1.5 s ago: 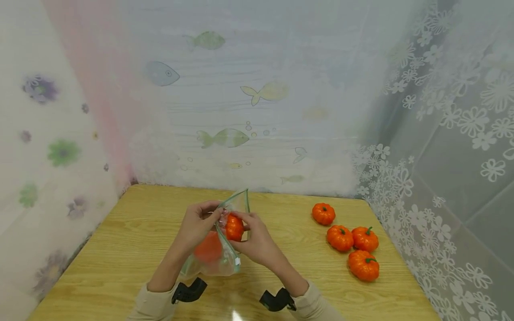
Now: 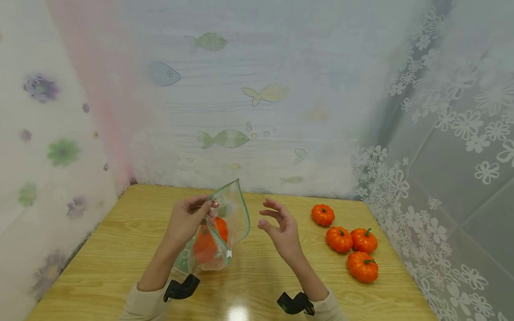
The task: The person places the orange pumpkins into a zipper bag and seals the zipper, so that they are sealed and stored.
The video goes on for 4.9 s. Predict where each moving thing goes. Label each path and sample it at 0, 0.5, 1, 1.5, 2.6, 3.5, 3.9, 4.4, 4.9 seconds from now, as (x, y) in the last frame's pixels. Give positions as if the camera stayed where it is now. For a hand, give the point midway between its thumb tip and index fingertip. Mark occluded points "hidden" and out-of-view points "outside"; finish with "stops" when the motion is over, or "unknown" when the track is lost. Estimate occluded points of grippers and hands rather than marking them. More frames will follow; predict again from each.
clear zipper bag with green seal: (214, 230) (212, 221) (209, 211) (208, 202) (220, 238) (222, 242) (221, 240) (220, 238) (223, 244)
small orange pumpkin: (218, 230) (215, 229) (212, 220) (210, 216) (223, 258) hidden hidden hidden hidden
small orange pumpkin: (323, 215) (323, 215) (323, 215) (321, 213) (321, 222) (316, 221) (311, 225) (304, 229) (304, 244)
left hand: (213, 200) (207, 192) (200, 181) (196, 173) (205, 208) (209, 211) (208, 207) (208, 207) (210, 213)
right hand: (260, 209) (292, 211) (314, 203) (320, 208) (315, 213) (308, 211) (304, 214) (298, 218) (296, 228)

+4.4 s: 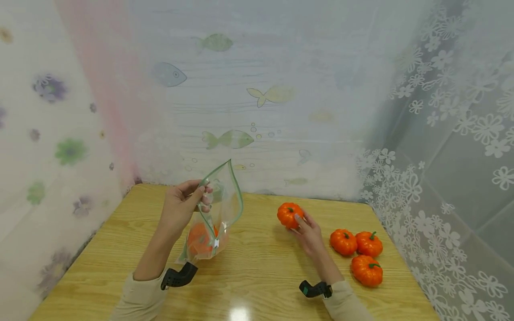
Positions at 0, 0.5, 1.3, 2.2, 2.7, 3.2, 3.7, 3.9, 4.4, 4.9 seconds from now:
clear zipper bag with green seal: (213, 213) (214, 219) (212, 215) (208, 203) (206, 206) (204, 211) (207, 214) (208, 215) (213, 217) (215, 216)
small orange pumpkin: (291, 215) (286, 225) (270, 220) (247, 200) (231, 197) (222, 193) (227, 200) (228, 204) stops
left hand: (205, 185) (206, 190) (204, 189) (203, 179) (206, 181) (207, 182) (209, 183) (211, 184) (217, 188) (218, 186)
right hand: (295, 211) (290, 219) (276, 214) (257, 197) (242, 194) (232, 191) (234, 198) (234, 202) stops

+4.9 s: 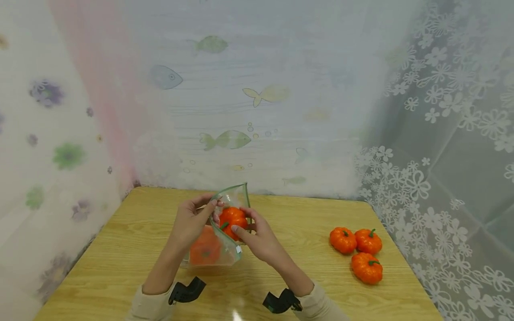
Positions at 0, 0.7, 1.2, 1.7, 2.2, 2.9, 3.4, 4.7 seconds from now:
clear zipper bag with green seal: (217, 232) (218, 234) (212, 227) (212, 222) (219, 237) (220, 237) (214, 237) (205, 222)
small orange pumpkin: (233, 223) (231, 223) (225, 219) (218, 217) (223, 235) (222, 236) (216, 236) (206, 221)
left hand: (218, 200) (222, 202) (216, 196) (212, 190) (213, 204) (213, 206) (208, 206) (197, 195)
right hand: (233, 216) (227, 218) (223, 211) (225, 207) (256, 220) (279, 243) (311, 249) (357, 254)

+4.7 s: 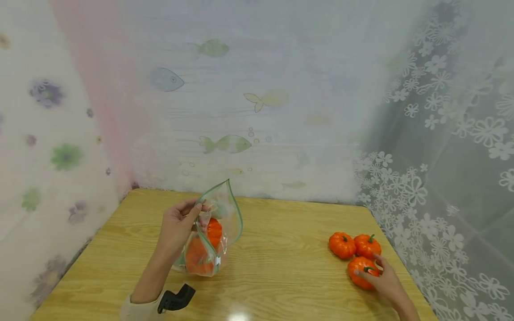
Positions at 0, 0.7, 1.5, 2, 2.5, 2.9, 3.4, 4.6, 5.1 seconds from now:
small orange pumpkin: (363, 273) (358, 274) (357, 272) (350, 264) (332, 255) (322, 250) (305, 251) (263, 243) (256, 237)
right hand: (362, 261) (360, 269) (359, 265) (353, 256) (338, 252) (328, 248) (309, 247) (267, 236) (260, 229)

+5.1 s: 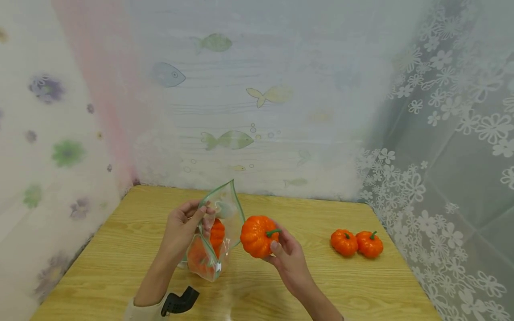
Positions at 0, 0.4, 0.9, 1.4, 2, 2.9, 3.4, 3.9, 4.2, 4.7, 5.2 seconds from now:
clear zipper bag with green seal: (213, 235) (211, 232) (211, 233) (211, 233) (214, 235) (218, 234) (220, 234) (222, 238) (222, 237) (223, 240) (220, 227)
small orange pumpkin: (259, 236) (245, 224) (236, 222) (229, 223) (232, 229) (232, 228) (233, 226) (232, 231) (231, 230) (232, 234) (224, 228)
left hand: (207, 204) (208, 202) (210, 202) (210, 202) (214, 202) (220, 201) (225, 199) (226, 203) (226, 202) (223, 203) (213, 188)
right hand: (265, 228) (252, 217) (241, 214) (236, 215) (235, 224) (232, 221) (228, 223) (226, 228) (225, 228) (231, 231) (268, 216)

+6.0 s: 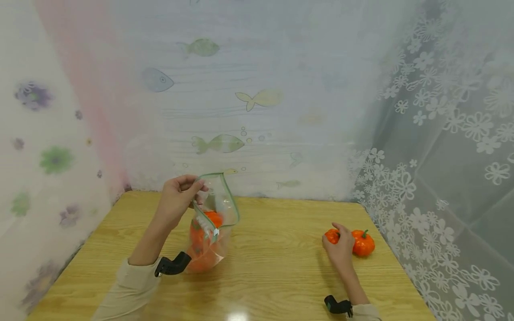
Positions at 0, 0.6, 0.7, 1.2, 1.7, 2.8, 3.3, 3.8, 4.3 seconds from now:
clear zipper bag with green seal: (211, 223) (200, 210) (199, 210) (199, 206) (205, 224) (202, 224) (202, 223) (200, 218) (199, 216)
small orange pumpkin: (210, 222) (196, 212) (195, 213) (195, 210) (199, 230) stops
small orange pumpkin: (335, 238) (329, 236) (327, 235) (322, 233) (326, 236) (301, 241) (280, 242) (260, 234) (243, 224)
left hand: (202, 182) (187, 174) (186, 174) (188, 171) (189, 188) (188, 190) (187, 189) stops
right hand: (324, 229) (329, 232) (330, 233) (327, 230) (329, 232) (305, 237) (284, 237) (264, 230) (248, 219)

